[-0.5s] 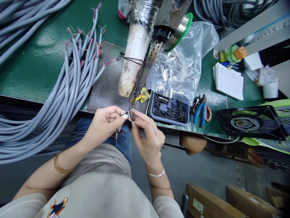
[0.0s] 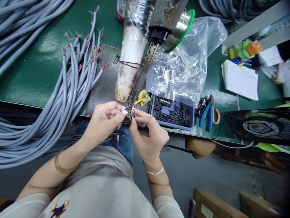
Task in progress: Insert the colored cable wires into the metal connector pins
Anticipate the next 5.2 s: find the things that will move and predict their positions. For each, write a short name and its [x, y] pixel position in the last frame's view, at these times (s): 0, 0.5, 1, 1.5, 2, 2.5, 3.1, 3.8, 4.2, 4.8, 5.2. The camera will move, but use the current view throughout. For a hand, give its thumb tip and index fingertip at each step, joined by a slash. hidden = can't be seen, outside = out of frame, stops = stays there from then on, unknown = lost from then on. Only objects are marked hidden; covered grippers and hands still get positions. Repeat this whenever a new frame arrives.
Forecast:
gray cable with attached metal connector: [129, 113] [128, 114] [127, 119] [112, 137] [110, 150] stops
gray cable with colored wire ends: hidden hidden hidden hidden [68, 72] [119, 129] [122, 127] [125, 142] [122, 136] stops
thin silver solder wire: hidden hidden hidden [180, 139] [164, 142] hidden hidden [154, 117] [149, 112] stops
left hand: [129, 114]/[127, 115] [129, 113]/[125, 117] [128, 121]/[126, 126] [118, 140]/[121, 140] [80, 93]/[77, 87] [124, 133]/[125, 129] [125, 130]/[127, 130] [126, 142]/[126, 142] [125, 140]/[122, 133] [125, 138]/[123, 133] [126, 140]/[123, 135]
right hand: [134, 119]/[132, 122] [134, 121]/[133, 126] [133, 125]/[133, 129] [168, 204]/[157, 175] [150, 174]/[145, 161] [136, 129]/[132, 130] [134, 128]/[130, 129] [137, 138]/[133, 143] [134, 131]/[129, 128] [133, 132]/[132, 135] [133, 133]/[133, 137]

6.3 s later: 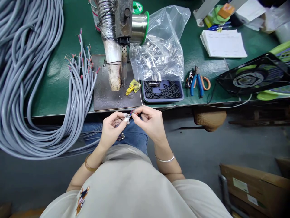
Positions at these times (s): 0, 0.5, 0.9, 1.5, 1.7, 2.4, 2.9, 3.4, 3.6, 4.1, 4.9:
left hand: [132, 119]/[128, 117] [129, 119]/[127, 117] [129, 120]/[129, 119] [128, 120]/[130, 119] [128, 119]/[128, 118] [125, 118]/[124, 117] [128, 118]/[126, 118] [128, 118]/[127, 117] [128, 119]/[128, 118] stops
right hand: [133, 114]/[133, 117] [131, 115]/[132, 117] [132, 116]/[133, 118] [131, 115]/[131, 117] [130, 114]/[132, 117] [144, 103]/[141, 108] [130, 112]/[131, 115] [131, 112]/[131, 115] [131, 112]/[131, 114] [132, 113]/[132, 116] [132, 114]/[133, 116]

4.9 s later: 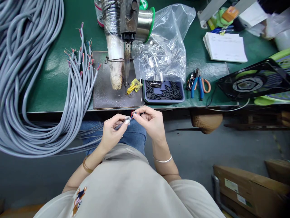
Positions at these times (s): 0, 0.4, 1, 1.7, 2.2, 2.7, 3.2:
left hand: [129, 121]/[130, 121] [131, 123]/[131, 120] [131, 121]/[130, 120] [127, 121]/[124, 124] [128, 118]/[124, 119] stops
right hand: [133, 114]/[133, 116] [134, 116]/[134, 118] [130, 117]/[131, 121] [131, 122]/[128, 122] [131, 117]/[127, 117] [128, 118]/[128, 122] [128, 117]/[128, 120]

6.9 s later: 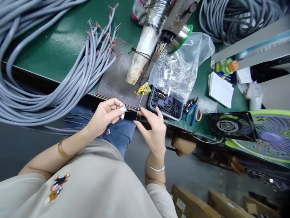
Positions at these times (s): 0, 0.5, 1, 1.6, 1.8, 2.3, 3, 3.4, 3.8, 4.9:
gray cable with colored wire ends: [123, 109] [128, 111] [127, 110] [126, 111] [128, 112] [127, 113] [132, 153] [114, 104] [119, 105] [127, 105]
metal multi-pin connector: hidden hidden hidden hidden hidden hidden hidden [164, 93] [190, 101] [141, 109]
thin silver solder wire: [140, 104] hidden hidden hidden [145, 99] [147, 100] [175, 98] [176, 99] [177, 100] [144, 105]
left hand: [128, 110]/[123, 109] [134, 114]/[128, 112] [134, 112]/[128, 111] [132, 112]/[126, 112] [134, 117]/[128, 114] [133, 116]/[128, 115] [135, 155]/[143, 166] [119, 105]/[113, 104] [125, 106]/[119, 106] [133, 108]/[128, 107]
right hand: [137, 119]/[139, 108] [140, 116]/[135, 108] [137, 115]/[132, 108] [139, 112]/[135, 107] [131, 112]/[130, 112] [136, 113]/[133, 106] [172, 108]/[172, 109] [160, 93]/[161, 96] [191, 98]/[195, 106] [145, 111]/[149, 118]

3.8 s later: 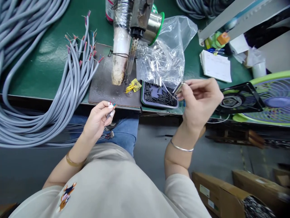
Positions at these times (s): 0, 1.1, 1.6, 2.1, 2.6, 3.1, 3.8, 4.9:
gray cable with colored wire ends: [111, 108] [119, 106] [121, 102] [121, 100] [124, 109] [121, 100] [120, 97] [120, 96]
metal multi-pin connector: [178, 89] [133, 108] [129, 99] [131, 96] [128, 102] [128, 98] [128, 94] [127, 94]
thin silver solder wire: [168, 90] [136, 102] hidden hidden hidden hidden hidden hidden
left hand: [116, 108]/[111, 109] [124, 108]/[121, 109] [125, 103]/[118, 104] [125, 102]/[119, 103] [128, 112]/[123, 111] [125, 101]/[120, 103] [124, 98]/[120, 99] [124, 96]/[120, 99]
right hand: [178, 86]/[184, 93] [137, 109]/[143, 114] [134, 105]/[133, 106] [135, 102]/[135, 105] [131, 109]/[128, 109] [131, 107]/[132, 109] [131, 101]/[130, 104] [129, 101]/[128, 103]

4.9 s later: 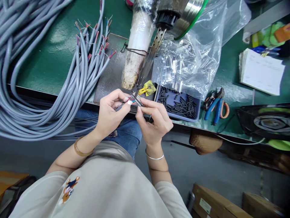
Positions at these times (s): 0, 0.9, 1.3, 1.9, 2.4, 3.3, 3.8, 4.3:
left hand: [134, 102]/[128, 105] [134, 107]/[127, 107] stops

